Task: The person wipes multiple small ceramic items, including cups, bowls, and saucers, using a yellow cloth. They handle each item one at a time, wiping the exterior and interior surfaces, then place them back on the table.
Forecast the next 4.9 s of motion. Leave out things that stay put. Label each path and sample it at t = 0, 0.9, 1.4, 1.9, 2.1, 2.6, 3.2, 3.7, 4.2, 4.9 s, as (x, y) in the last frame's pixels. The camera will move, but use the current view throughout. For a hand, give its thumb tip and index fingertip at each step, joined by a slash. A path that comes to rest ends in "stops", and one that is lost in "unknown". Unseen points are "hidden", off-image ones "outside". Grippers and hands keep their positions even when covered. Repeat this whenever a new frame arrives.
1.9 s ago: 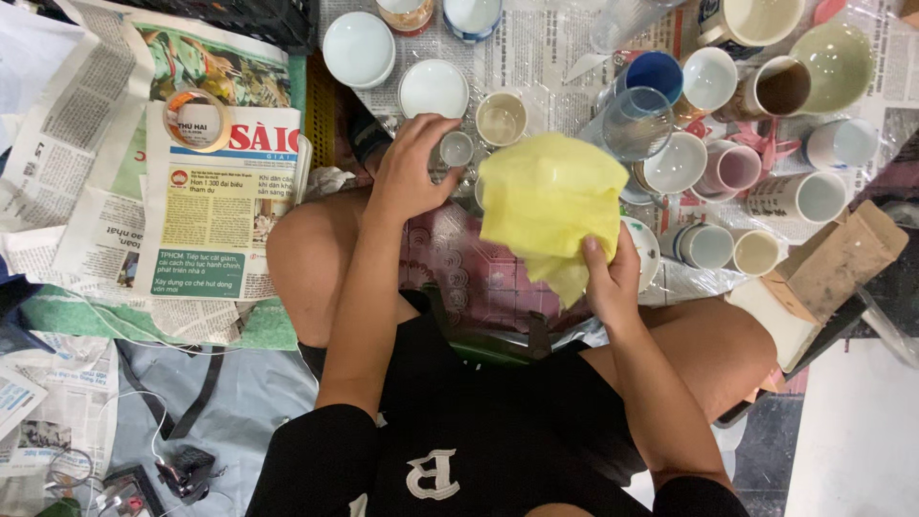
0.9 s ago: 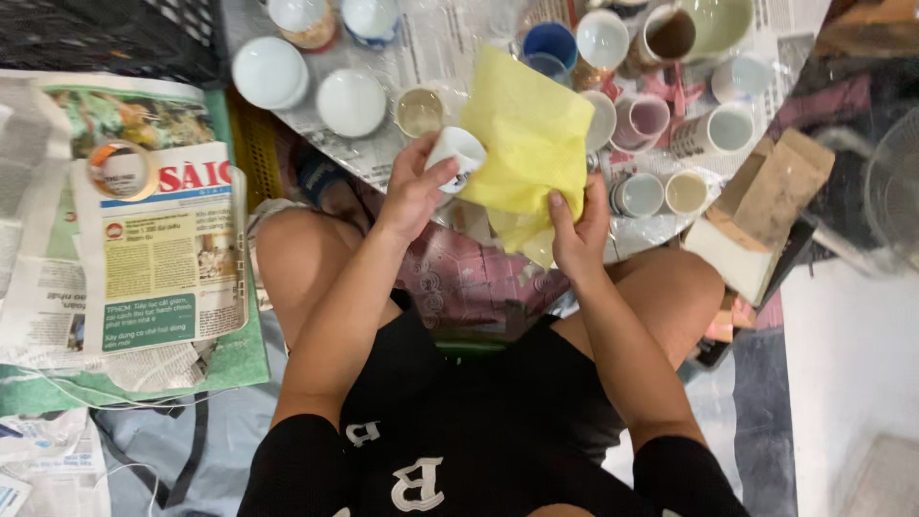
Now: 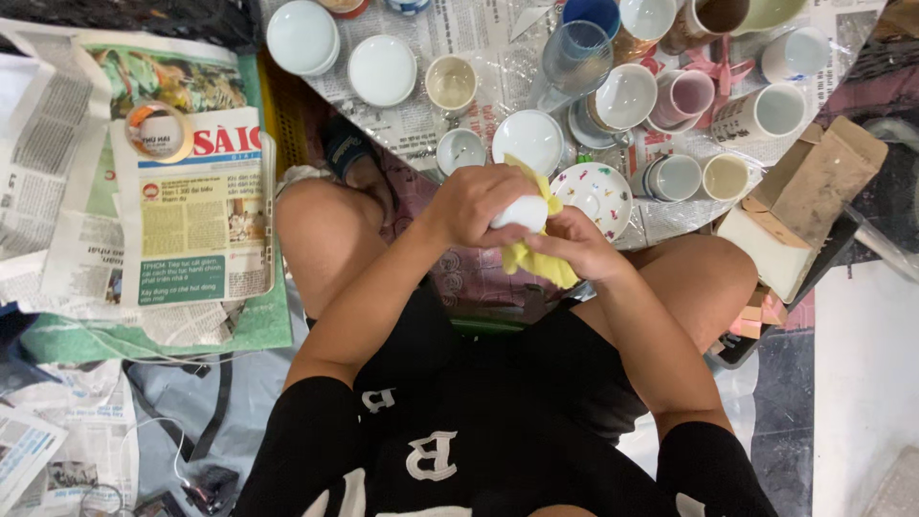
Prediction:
yellow cloth: (537, 241) (498, 227) (528, 226) (530, 177) (525, 174) (516, 176) (550, 169) (553, 172) (564, 163) (535, 178)
small white printed teacup: (520, 214) (486, 200) (508, 197) (506, 184) (502, 195) (507, 197) (534, 172) (547, 192) (570, 165) (523, 177)
left hand: (531, 231)/(530, 190) (484, 162)/(487, 206) (502, 209)/(509, 183) (498, 203)/(500, 157) (495, 175)/(500, 194) (497, 186)/(508, 187) (518, 206)/(515, 144) (538, 204)/(540, 158) (545, 195)/(568, 166) (513, 156)/(526, 181)
right hand: (533, 241)/(518, 226) (509, 241)/(505, 234) (530, 205)/(519, 219) (547, 224)/(528, 213) (546, 219)/(531, 210) (527, 219)/(519, 204) (547, 187)/(534, 189) (552, 206)/(545, 196) (578, 191)/(553, 190) (547, 216)/(542, 207)

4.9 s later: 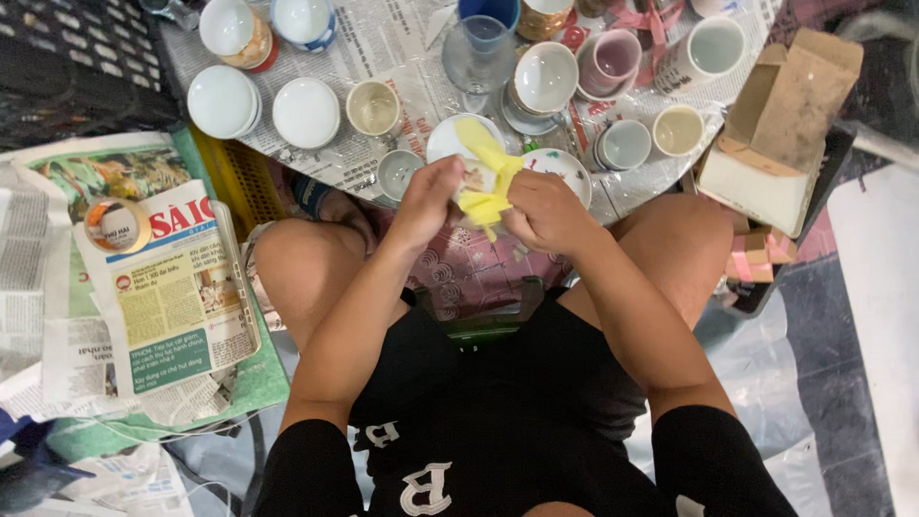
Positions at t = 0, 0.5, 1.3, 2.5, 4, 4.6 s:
yellow cloth: (490, 175) (539, 173) (524, 172) (471, 226) (479, 182) (474, 182)
small white printed teacup: (475, 178) (518, 172) (464, 201) outside (301, 9) (301, 9)
left hand: (462, 159)/(484, 180) (499, 191)/(528, 173) (465, 176)/(473, 192) (328, 5)/outside (401, 147)/(376, 68) (395, 130)/(374, 75)
right hand: (509, 211)/(503, 202) (555, 164)/(534, 158) (547, 189)/(526, 171) (500, 234)/(478, 223) (501, 195)/(481, 175) (498, 193)/(481, 176)

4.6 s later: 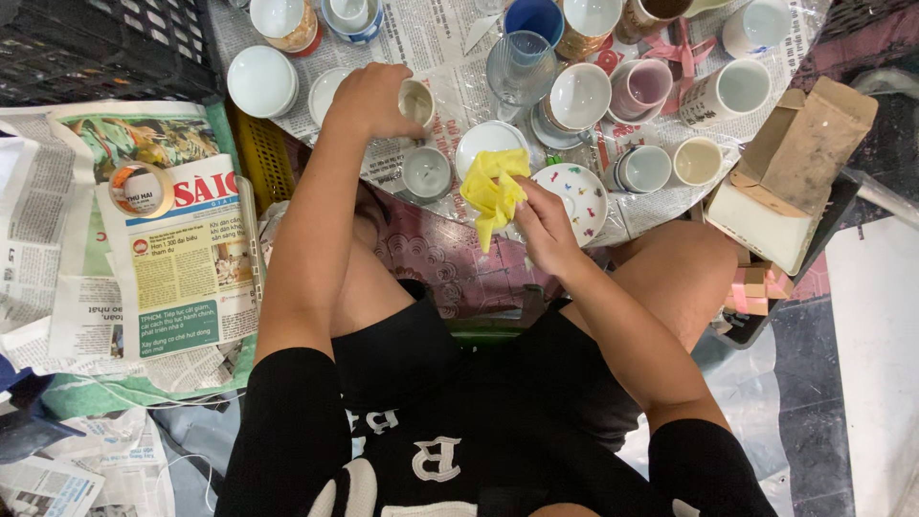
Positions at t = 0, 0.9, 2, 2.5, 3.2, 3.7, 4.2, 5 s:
yellow cloth: (494, 191) (560, 138) (521, 233) (622, 115) (521, 235) (536, 239) (565, 179) (485, 152)
cream ribbed cup: (412, 105) (392, 93) (497, 193) (457, 156) (496, 206) (505, 209) (470, 159) (455, 172)
left hand: (421, 137)/(406, 84) (335, 87)/(396, 60) (500, 191)/(504, 166) (420, 124)/(452, 121) (490, 179)/(502, 177) (504, 218)/(515, 183) (449, 140)/(471, 124) (488, 169)/(478, 132)
right hand: (517, 203)/(501, 186) (573, 162)/(568, 130) (520, 199)/(504, 197) (620, 152)/(606, 128) (515, 239)/(505, 219) (507, 225)/(498, 206) (581, 180)/(591, 147) (493, 213)/(478, 192)

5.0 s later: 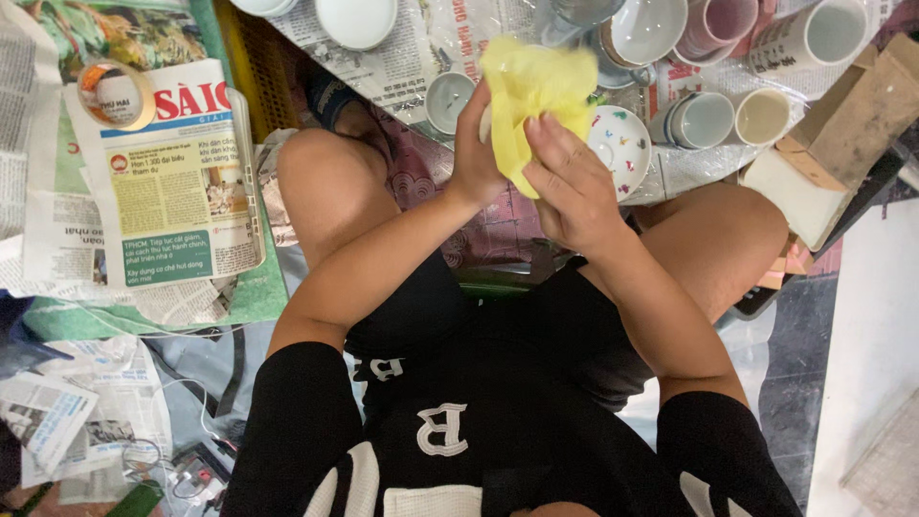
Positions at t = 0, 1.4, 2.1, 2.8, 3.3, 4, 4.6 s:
yellow cloth: (534, 103) (599, 81) (536, 115) (616, 122) (556, 145) (540, 198) (561, 203)
cream ribbed cup: (491, 122) (535, 114) (496, 96) (544, 140) (537, 154) (527, 174) (536, 174)
left hand: (533, 125)/(526, 75) (552, 141)/(530, 61) (507, 107)/(487, 59) (554, 179)/(539, 94) (563, 161)/(558, 109) (555, 199)/(549, 134) (548, 209)/(570, 146)
right hand: (532, 177)/(522, 154) (568, 204)/(581, 108) (530, 179)/(534, 129) (662, 117)/(636, 92) (594, 225)/(548, 199) (516, 203)/(537, 137) (552, 222)/(520, 158)

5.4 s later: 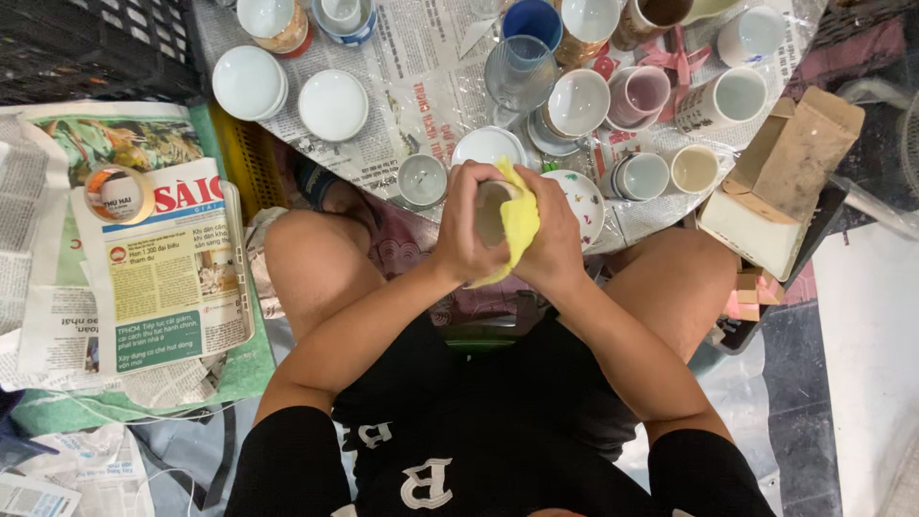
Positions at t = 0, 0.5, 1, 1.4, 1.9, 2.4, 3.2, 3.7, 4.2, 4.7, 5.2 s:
yellow cloth: (518, 223) (536, 274) (525, 259) (506, 231) (522, 232) (563, 185) (518, 196) (500, 207) (503, 206) (538, 191) (576, 149)
cream ribbed cup: (492, 213) (492, 228) (478, 203) (471, 198) (481, 187) (493, 215) (426, 94) (398, 44) (394, 59) stops
blue-patterned white teacup: (421, 180) (421, 180) (421, 180) (421, 180) (421, 180) (421, 180) (421, 180) (421, 180) (421, 180) (424, 165) (382, 96)
left hand: (524, 232)/(498, 178) (518, 274)/(521, 208) (512, 240)/(514, 196) (479, 170)/(503, 166) (488, 186)/(505, 169) (533, 235)/(516, 172) unknown
right hand: (494, 226)/(518, 167) (510, 283)/(496, 238) (506, 276)/(494, 232) (471, 234)/(523, 164) (510, 220)/(516, 191) (563, 173)/(533, 167) (557, 167)/(500, 155) (524, 180)/(480, 174) (528, 177)/(485, 169) (573, 172)/(525, 140) (614, 140)/(584, 122)

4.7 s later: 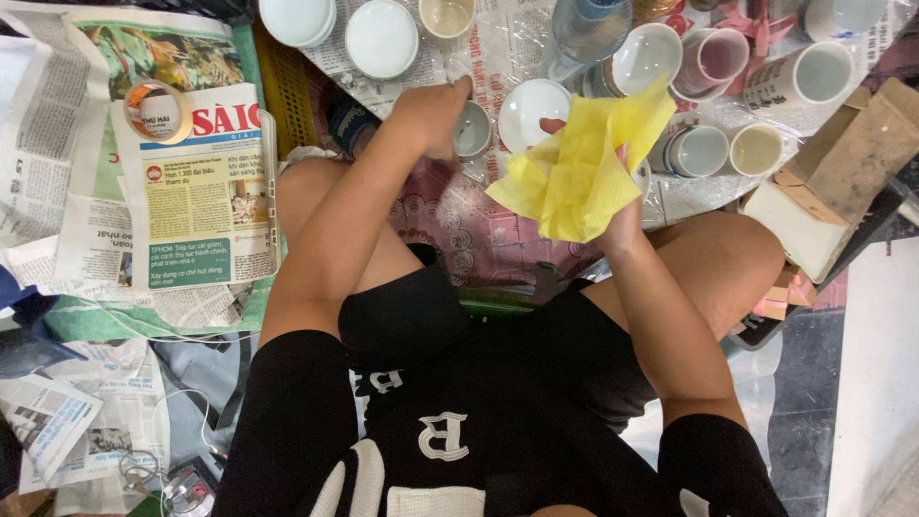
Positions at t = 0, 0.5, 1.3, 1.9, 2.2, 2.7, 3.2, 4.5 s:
yellow cloth: (586, 165) (629, 126) (572, 138) (570, 201) (572, 153) (549, 177) (550, 203) (569, 209)
blue-patterned white teacup: (468, 129) (437, 46) (532, 160) (554, 181) (534, 146) (529, 166) (542, 170) (557, 168)
left hand: (452, 172)/(460, 93) (432, 91)/(431, 7) (540, 148)/(548, 129) (560, 216)/(568, 143) (524, 132)/(542, 111) (538, 126)/(536, 152) (554, 161)/(541, 146) (550, 211)/(572, 136)
right hand: (628, 147)/(578, 111) (672, 120)/(642, 98) (548, 199)/(542, 179) (559, 181)/(539, 164) (565, 189)/(547, 162) (534, 205)/(530, 185) (525, 195)/(521, 175) (535, 199)/(533, 174)

